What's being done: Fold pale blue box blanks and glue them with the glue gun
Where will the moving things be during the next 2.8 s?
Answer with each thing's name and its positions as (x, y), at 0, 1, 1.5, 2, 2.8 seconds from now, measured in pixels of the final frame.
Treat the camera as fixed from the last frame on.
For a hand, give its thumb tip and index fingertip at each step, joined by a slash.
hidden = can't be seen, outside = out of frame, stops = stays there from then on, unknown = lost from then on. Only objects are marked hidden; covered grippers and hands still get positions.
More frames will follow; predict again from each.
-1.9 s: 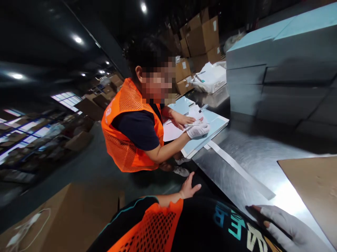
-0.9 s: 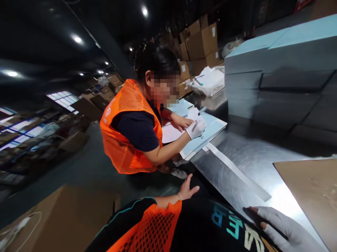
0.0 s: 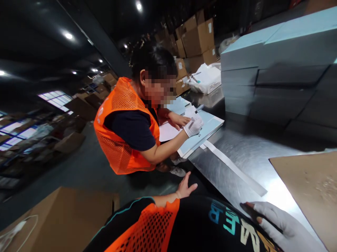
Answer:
left hand: (195, 185)/(191, 172) (196, 185)/(191, 172) (197, 185)/(191, 172) (192, 174)/(192, 178) (199, 147)/(198, 138)

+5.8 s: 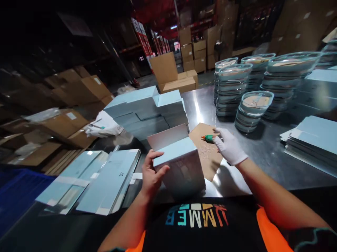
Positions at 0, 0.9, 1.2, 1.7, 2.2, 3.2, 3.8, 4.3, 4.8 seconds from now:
green hot glue gun: (212, 139) (202, 148) (197, 152) (219, 135) (218, 147) stops
pale blue cardboard box: (179, 165) (170, 163) (175, 162) (174, 159) (181, 158) (177, 158) (165, 130) (186, 140) (196, 152)
clear glass dish: (258, 101) (258, 101) (258, 101) (258, 101) (258, 101) (258, 101) (255, 101) (239, 100) (200, 138)
left hand: (167, 166)/(161, 156) (164, 151)/(160, 143) (178, 154)/(170, 145) (171, 155)/(164, 145) (171, 155)/(170, 145) (179, 168)/(179, 155) (159, 150)/(145, 138) (174, 160)/(164, 146) (184, 175)/(174, 156)

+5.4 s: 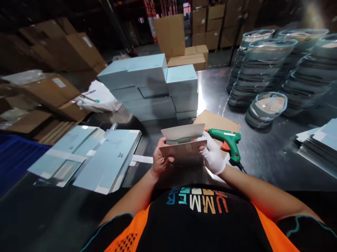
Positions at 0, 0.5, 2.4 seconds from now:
green hot glue gun: (226, 139) (224, 136) (235, 136)
pale blue cardboard box: (184, 148) (185, 144) (196, 146)
left hand: (173, 158)/(171, 146) (177, 151)/(172, 139) (188, 143)/(183, 135)
right hand: (195, 146)/(192, 138) (219, 141)/(224, 134) unknown

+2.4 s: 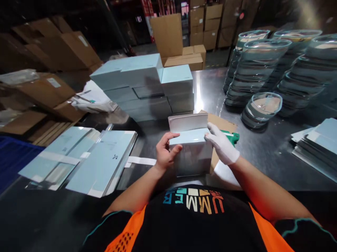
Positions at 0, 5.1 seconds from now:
pale blue cardboard box: (191, 147) (176, 64)
pale blue cardboard box: (102, 162) (183, 150)
left hand: (182, 145)/(178, 136) (177, 142)/(163, 129)

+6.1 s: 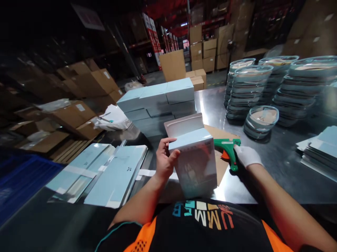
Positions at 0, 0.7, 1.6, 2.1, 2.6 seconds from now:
green hot glue gun: (227, 146) hidden (233, 153) hidden hidden
pale blue cardboard box: (192, 160) (199, 160) (193, 146) (238, 132) (250, 127)
clear glass dish: (263, 115) (263, 115) (263, 115) (280, 128) (299, 132)
left hand: (180, 149)/(174, 141) (190, 163)/(183, 146) (186, 156)/(180, 133) (222, 152)/(223, 149) (234, 146)/(236, 143)
right hand: (229, 138)/(230, 145) (212, 162)/(210, 148) (222, 129)/(224, 112) (275, 133)/(275, 134) (304, 132)/(301, 128)

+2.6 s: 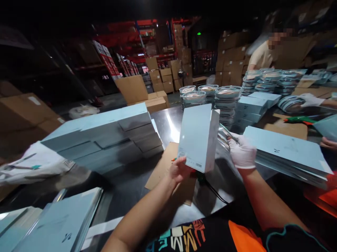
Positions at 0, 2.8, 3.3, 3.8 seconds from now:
green hot glue gun: hidden (188, 159) (195, 164) (194, 162)
pale blue cardboard box: (198, 138) (166, 178) (165, 179) (165, 185)
left hand: (189, 158)/(192, 154) (161, 181)/(153, 173) (151, 181)/(147, 172) (154, 188)/(148, 177)
right hand: (227, 135)/(226, 132) (186, 172)/(186, 173) (194, 155)/(195, 158) unknown

